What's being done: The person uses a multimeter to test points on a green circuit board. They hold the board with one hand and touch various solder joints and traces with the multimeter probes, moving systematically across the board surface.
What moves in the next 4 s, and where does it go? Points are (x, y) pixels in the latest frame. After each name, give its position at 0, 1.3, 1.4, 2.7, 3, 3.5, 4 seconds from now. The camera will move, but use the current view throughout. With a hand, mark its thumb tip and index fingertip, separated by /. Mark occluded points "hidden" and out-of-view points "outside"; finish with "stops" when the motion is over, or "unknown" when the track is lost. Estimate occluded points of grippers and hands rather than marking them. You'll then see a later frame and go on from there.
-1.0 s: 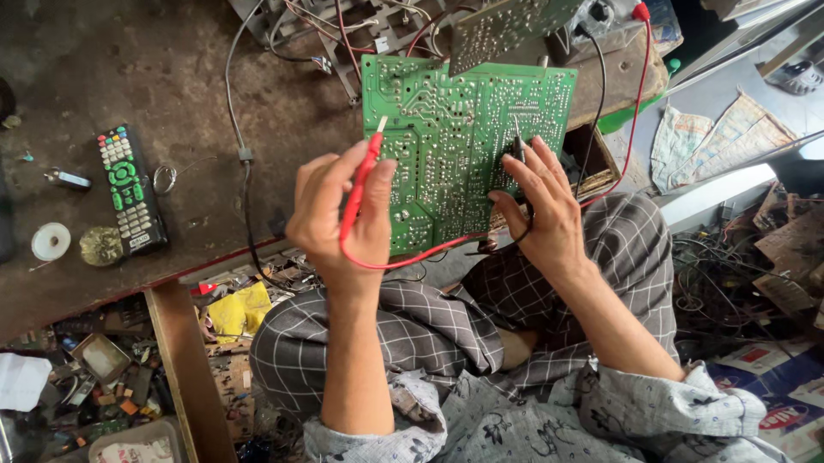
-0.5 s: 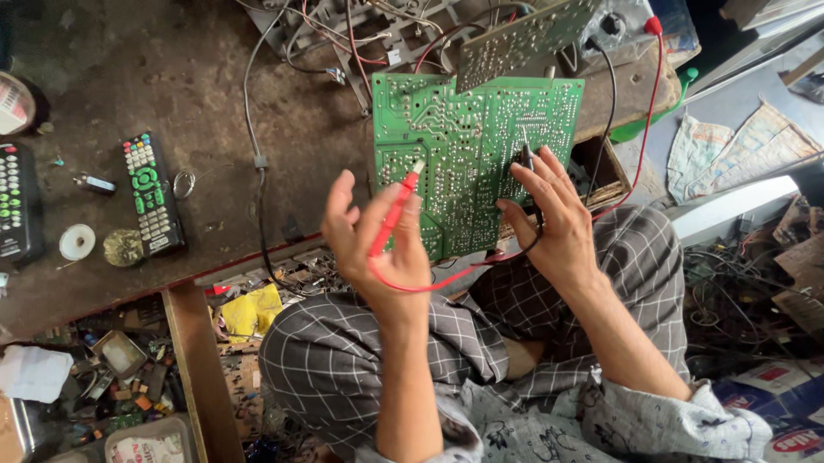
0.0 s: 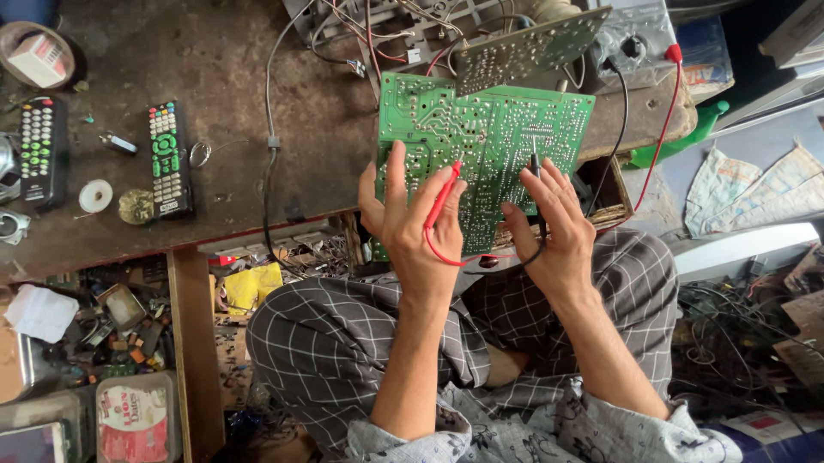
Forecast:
black multimeter probe: (537, 180) (473, 191) (469, 193) (518, 172) (518, 153) (507, 151) (504, 152)
left hand: (464, 184)/(452, 169) (450, 191)/(443, 176) (448, 191)/(443, 178) (467, 191)/(458, 174) stops
right hand: (510, 206)/(526, 173) (469, 200)/(478, 182) (461, 202)/(470, 185) (514, 180)/(521, 160) (526, 161)/(519, 138) (503, 160)/(507, 140) (500, 160)/(503, 143)

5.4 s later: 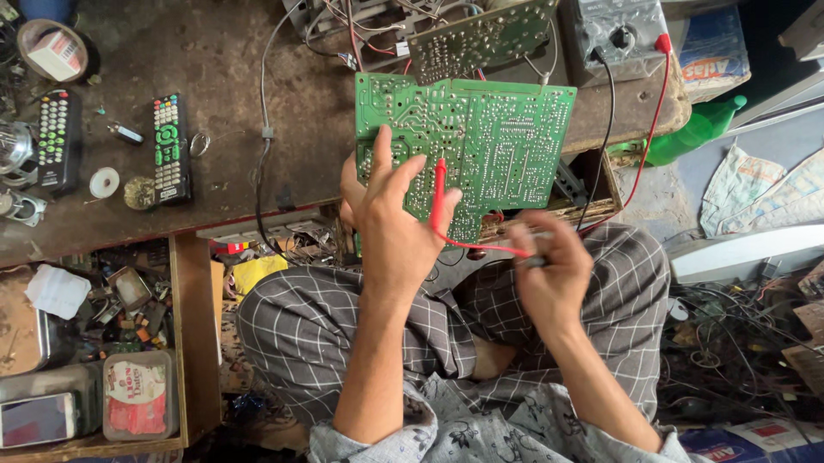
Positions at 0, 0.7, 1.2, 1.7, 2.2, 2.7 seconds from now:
large green circuit board: (458, 154) (449, 118) stops
red multimeter probe: (439, 190) (572, 110) (566, 104) (748, 222) (397, 293) (358, 298)
black multimeter probe: (530, 260) (612, 171) (593, 156) (712, 272) (485, 405) (502, 310)
left hand: (454, 197)/(422, 162) (407, 175)/(390, 111) (416, 167)/(404, 114) (394, 199)/(385, 158) (429, 256)/(418, 231) (353, 268)/(399, 249)
right hand: (516, 225)/(524, 211) (590, 146)/(573, 121) (574, 124)/(581, 99) (663, 225)/(634, 232) (440, 390)/(437, 375) (500, 339)/(490, 287)

